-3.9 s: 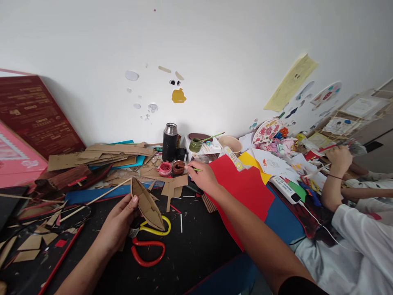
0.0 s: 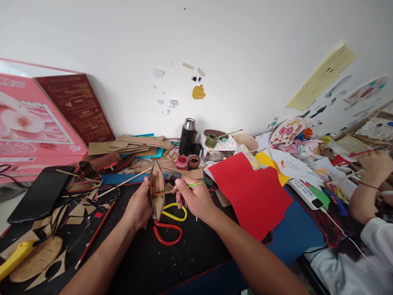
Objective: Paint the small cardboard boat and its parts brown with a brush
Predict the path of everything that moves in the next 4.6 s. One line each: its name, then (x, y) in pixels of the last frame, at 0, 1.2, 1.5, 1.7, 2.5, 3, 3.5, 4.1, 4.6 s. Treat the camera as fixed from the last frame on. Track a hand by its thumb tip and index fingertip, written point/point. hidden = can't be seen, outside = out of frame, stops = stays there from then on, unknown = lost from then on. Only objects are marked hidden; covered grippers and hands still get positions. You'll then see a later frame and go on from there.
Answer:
thin green paintbrush: (182, 188) (183, 185) (184, 180) (183, 185) (183, 186) (182, 185) (181, 186) (179, 191) (179, 191)
left hand: (152, 175)/(162, 175) (155, 178)/(158, 173) (155, 178)/(158, 174) (155, 178)/(159, 174) (157, 179)/(159, 174) (155, 178)/(157, 173) (154, 178)/(154, 169) stops
right hand: (175, 179)/(174, 194) (180, 176)/(177, 188) (182, 173)/(178, 184) (181, 175)/(178, 188) (180, 176)/(177, 190) (180, 177)/(177, 190) (177, 181)/(175, 193) (174, 183)/(171, 197) (176, 181)/(172, 196)

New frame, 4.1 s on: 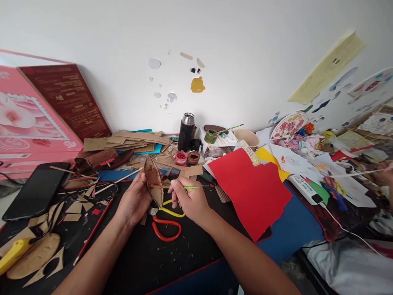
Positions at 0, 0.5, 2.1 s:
left hand: (150, 172)/(151, 168) (149, 172)/(150, 167) (142, 170)/(141, 167)

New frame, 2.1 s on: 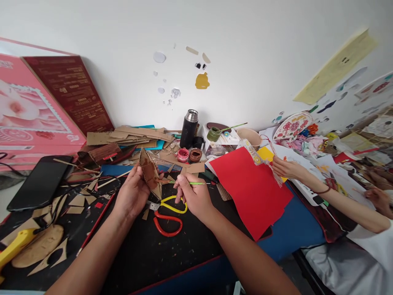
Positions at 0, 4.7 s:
small cardboard boat: (150, 175) (152, 186)
thin green paintbrush: (182, 184) (202, 190)
left hand: (144, 166)/(143, 162) (246, 152)/(246, 152)
right hand: (178, 175)/(175, 188) (197, 176)/(193, 190)

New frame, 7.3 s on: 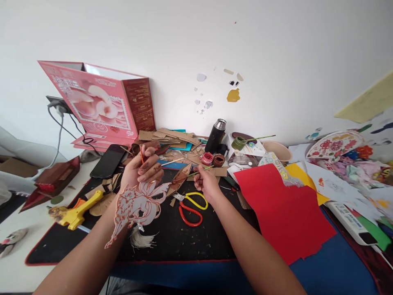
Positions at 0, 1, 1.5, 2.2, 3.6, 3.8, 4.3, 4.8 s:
pink and white paper-cut ornament with tassel: (138, 206) (147, 200) (152, 197) (170, 193) (194, 195) stops
left hand: (145, 148)/(143, 155) (159, 152)/(157, 159) (161, 154)/(162, 159) (167, 144)/(172, 157) (193, 186)/(188, 183) (193, 187)/(187, 184) (182, 178)/(183, 180) (182, 186)/(177, 194)
right hand: (196, 161)/(195, 170) (200, 169)/(203, 180) (202, 175)/(200, 185) (182, 196)/(182, 209) (209, 195)/(205, 207) (214, 192)/(206, 202) (210, 196)/(206, 203) (208, 197)/(206, 205)

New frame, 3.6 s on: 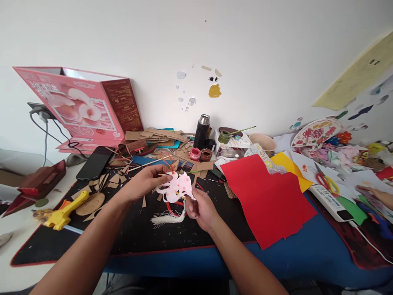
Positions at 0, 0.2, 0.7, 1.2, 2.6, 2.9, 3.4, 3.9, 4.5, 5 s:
pink and white paper-cut ornament with tassel: (177, 187) (176, 186) (178, 184) (179, 185) (189, 200) (199, 205) (198, 205) (192, 199) (188, 190) (185, 182)
left hand: (174, 178)/(172, 177) (175, 179)/(171, 178) (164, 172)/(168, 175) (165, 179)/(162, 188) (184, 178)/(184, 180) (199, 183)/(199, 186) (200, 184)/(200, 186) (200, 182)/(202, 174) (188, 189)/(187, 190) (185, 176)/(180, 180)
right hand: (190, 186)/(190, 199) (196, 182)/(191, 193) (193, 187)/(192, 195) (192, 188)/(192, 197) (196, 189)/(182, 197) (199, 190)/(183, 202) (197, 193)/(190, 201) (202, 190)/(198, 197) (202, 185)/(199, 193) (197, 188)/(195, 201)

